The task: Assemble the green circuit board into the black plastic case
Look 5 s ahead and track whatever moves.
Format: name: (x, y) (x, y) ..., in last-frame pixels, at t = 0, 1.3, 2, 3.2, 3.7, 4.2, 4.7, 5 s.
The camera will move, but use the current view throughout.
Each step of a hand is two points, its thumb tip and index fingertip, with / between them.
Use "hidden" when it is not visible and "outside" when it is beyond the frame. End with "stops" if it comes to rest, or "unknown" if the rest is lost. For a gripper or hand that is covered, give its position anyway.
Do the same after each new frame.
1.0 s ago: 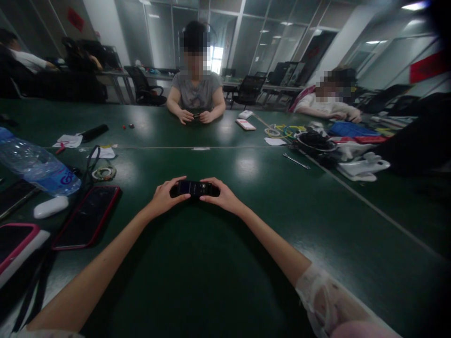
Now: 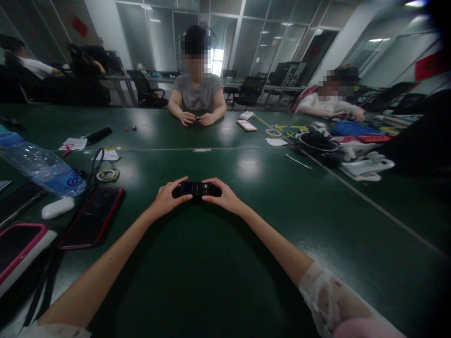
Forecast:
black plastic case cover: (197, 190) (197, 188) (198, 185) (199, 184) (218, 173) (216, 177) (211, 171) (202, 179)
right hand: (205, 199)/(204, 183) (204, 200)/(205, 182) (206, 196)/(208, 181) (207, 194)/(207, 178) (219, 182)/(227, 171) (220, 186)/(224, 172) (216, 183)/(222, 168) (210, 190)/(212, 172)

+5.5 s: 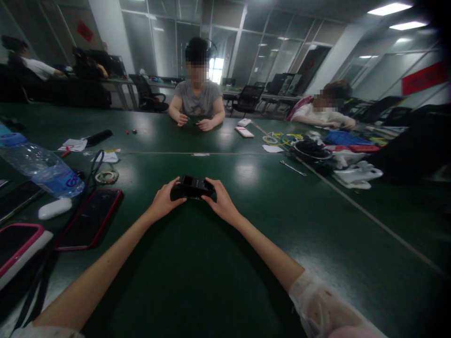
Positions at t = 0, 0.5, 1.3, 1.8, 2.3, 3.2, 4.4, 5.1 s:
right hand: (205, 197)/(206, 179) (203, 201)/(202, 183) (203, 203)/(202, 187) (201, 203)/(202, 185) (201, 203)/(203, 184) (202, 202)/(203, 188) (203, 195)/(204, 190) (204, 199)/(206, 185)

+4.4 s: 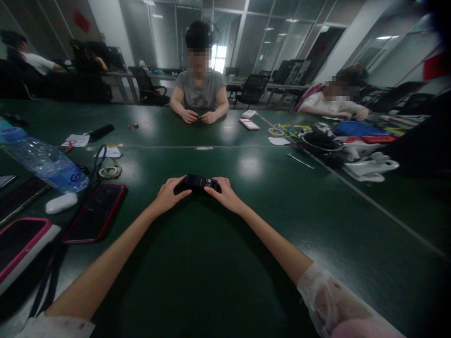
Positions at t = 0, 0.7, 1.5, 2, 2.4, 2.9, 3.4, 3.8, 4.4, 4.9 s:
black plastic case cover: (199, 183) (201, 183) (222, 170) (222, 173) (220, 175) (223, 172) (209, 172) (205, 174) (205, 175) (202, 179)
right hand: (207, 189)/(208, 184) (208, 193)/(210, 179) (224, 177)/(232, 170) (223, 180)/(230, 172) (223, 182)/(230, 171) (226, 180)/(233, 170) (216, 182)/(220, 167) (214, 185)/(217, 169) (214, 184)/(217, 169) (212, 188)/(212, 171)

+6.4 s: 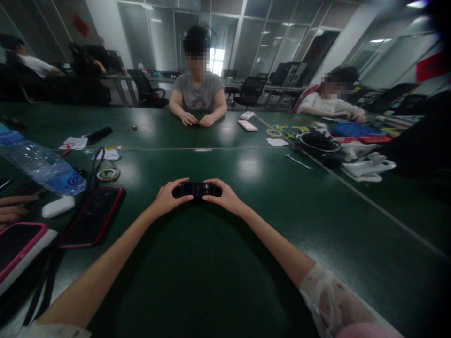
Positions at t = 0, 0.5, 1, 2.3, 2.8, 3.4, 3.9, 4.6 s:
black plastic case cover: (197, 190) (197, 189) (197, 188) (201, 184) (218, 172) (218, 176) stops
right hand: (206, 198)/(205, 183) (206, 198)/(206, 182) (206, 197)/(205, 182) (208, 192)/(210, 178) (220, 181)/(229, 171) (220, 182)/(230, 170) stops

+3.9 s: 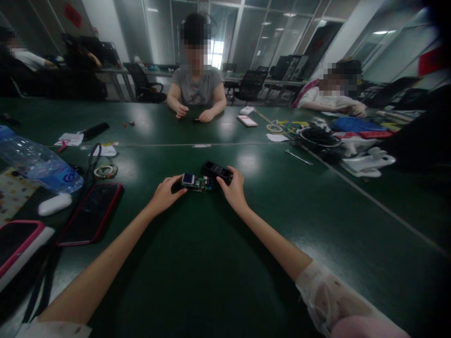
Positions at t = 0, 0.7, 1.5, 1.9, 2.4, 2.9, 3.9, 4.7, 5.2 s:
black plastic case cover: (217, 172) (217, 172) (201, 174) (198, 180) (195, 184) (196, 185) (196, 186) (196, 186) (197, 182)
right hand: (220, 178)/(227, 167) (221, 180)/(227, 167) (210, 185)/(214, 168) (206, 190)/(208, 172) (205, 194)/(206, 178) (205, 191)/(205, 178) (204, 193)/(204, 180) (204, 194)/(204, 180) (206, 192)/(205, 175)

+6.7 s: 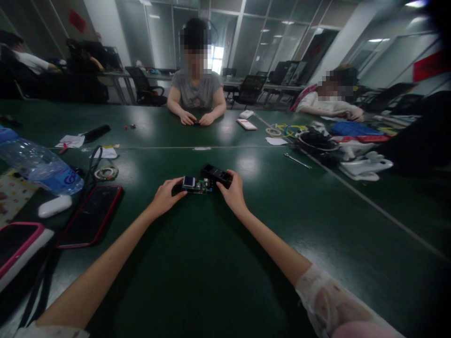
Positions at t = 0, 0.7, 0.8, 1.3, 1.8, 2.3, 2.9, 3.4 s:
black plastic case cover: (217, 175) (218, 168) (213, 169) (200, 179) (197, 184) (196, 186) stops
right hand: (219, 182)/(227, 171) (221, 179)/(228, 167) (219, 180)/(225, 167) (209, 189)/(211, 172) (207, 193)/(208, 176) (205, 197)/(206, 181) stops

